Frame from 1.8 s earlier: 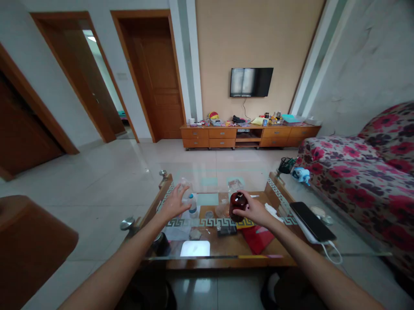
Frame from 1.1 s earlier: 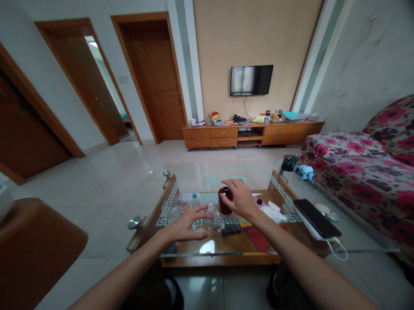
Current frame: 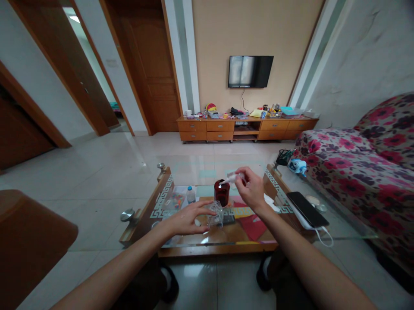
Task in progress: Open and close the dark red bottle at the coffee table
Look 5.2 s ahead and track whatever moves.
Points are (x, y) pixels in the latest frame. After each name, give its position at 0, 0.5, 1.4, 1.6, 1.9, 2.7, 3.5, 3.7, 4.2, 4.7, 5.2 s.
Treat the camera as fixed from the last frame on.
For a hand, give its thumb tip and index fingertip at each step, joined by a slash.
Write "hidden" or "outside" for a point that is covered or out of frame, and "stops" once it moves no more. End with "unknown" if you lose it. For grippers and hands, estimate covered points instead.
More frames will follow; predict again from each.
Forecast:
white spray pump cap: (232, 178) (254, 180) hidden hidden hidden (245, 186) (245, 186) hidden hidden hidden hidden
left hand: (207, 232)/(217, 216) (211, 228)/(219, 216) (210, 228)/(219, 214) (210, 227)/(219, 214) (210, 220)/(219, 213) (208, 219)/(218, 213) (206, 214)/(215, 208) stops
right hand: (238, 178)/(236, 174) (256, 181)/(257, 179) (230, 181)/(234, 167) (225, 186)/(230, 167) (223, 184)/(229, 166) (217, 200)/(219, 184) (227, 207)/(222, 185) (226, 208)/(221, 189) (227, 204)/(218, 187) (230, 202)/(217, 187) (230, 202)/(216, 187)

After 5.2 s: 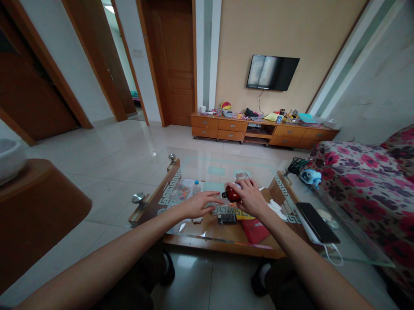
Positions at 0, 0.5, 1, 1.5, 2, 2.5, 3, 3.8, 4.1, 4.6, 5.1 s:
left hand: (215, 209)/(224, 204) (215, 208)/(224, 204) (217, 208)/(222, 203) (225, 204)/(224, 193) (226, 197)/(224, 193) stops

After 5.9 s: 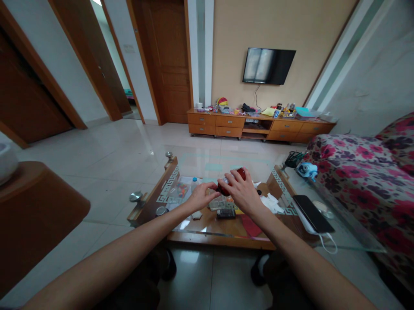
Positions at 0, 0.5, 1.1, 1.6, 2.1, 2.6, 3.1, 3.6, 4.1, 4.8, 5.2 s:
dark red bottle: (230, 182) (230, 180) (227, 180) (231, 185) (250, 178) (246, 182) stops
white spray pump cap: hidden hidden hidden hidden hidden hidden (254, 182) (253, 183) (255, 181) (244, 173) (234, 185)
left hand: (220, 194)/(220, 191) (221, 205)/(219, 190) (219, 205)/(219, 192) (217, 205)/(219, 189) (217, 205)/(217, 189) (218, 205)/(217, 189) (219, 205)/(218, 189) (219, 205)/(217, 189) (219, 205)/(217, 189) (219, 205)/(217, 188) (220, 196)/(220, 190)
right hand: (229, 189)/(219, 181) (227, 189)/(218, 182) (227, 189)/(216, 182) (237, 193)/(229, 178) (245, 186)/(249, 171) (241, 187)/(245, 171) (256, 192)/(254, 181) (258, 188)/(254, 181) (257, 184)/(256, 177) (243, 177)/(242, 169) (233, 187)/(234, 183)

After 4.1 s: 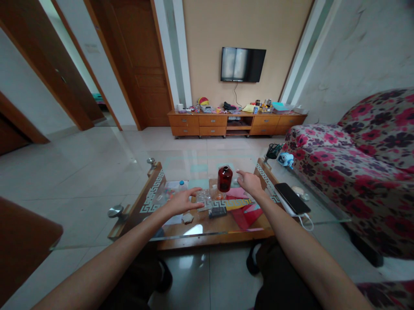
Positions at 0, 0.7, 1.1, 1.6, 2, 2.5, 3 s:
white spray pump cap: (238, 176) (223, 170) (215, 183) (211, 184) (204, 188) stops
left hand: (203, 205)/(202, 189) (203, 205)/(202, 188) (204, 196)/(203, 190) (204, 196)/(203, 192) (203, 196)/(203, 193) (204, 201)/(201, 192) (204, 202)/(200, 191)
right hand: (240, 179)/(238, 172) (221, 174)/(221, 167) (213, 185)/(215, 182) (208, 187)/(208, 183) (201, 192)/(204, 191) (199, 195)/(205, 192) (224, 173)/(220, 170)

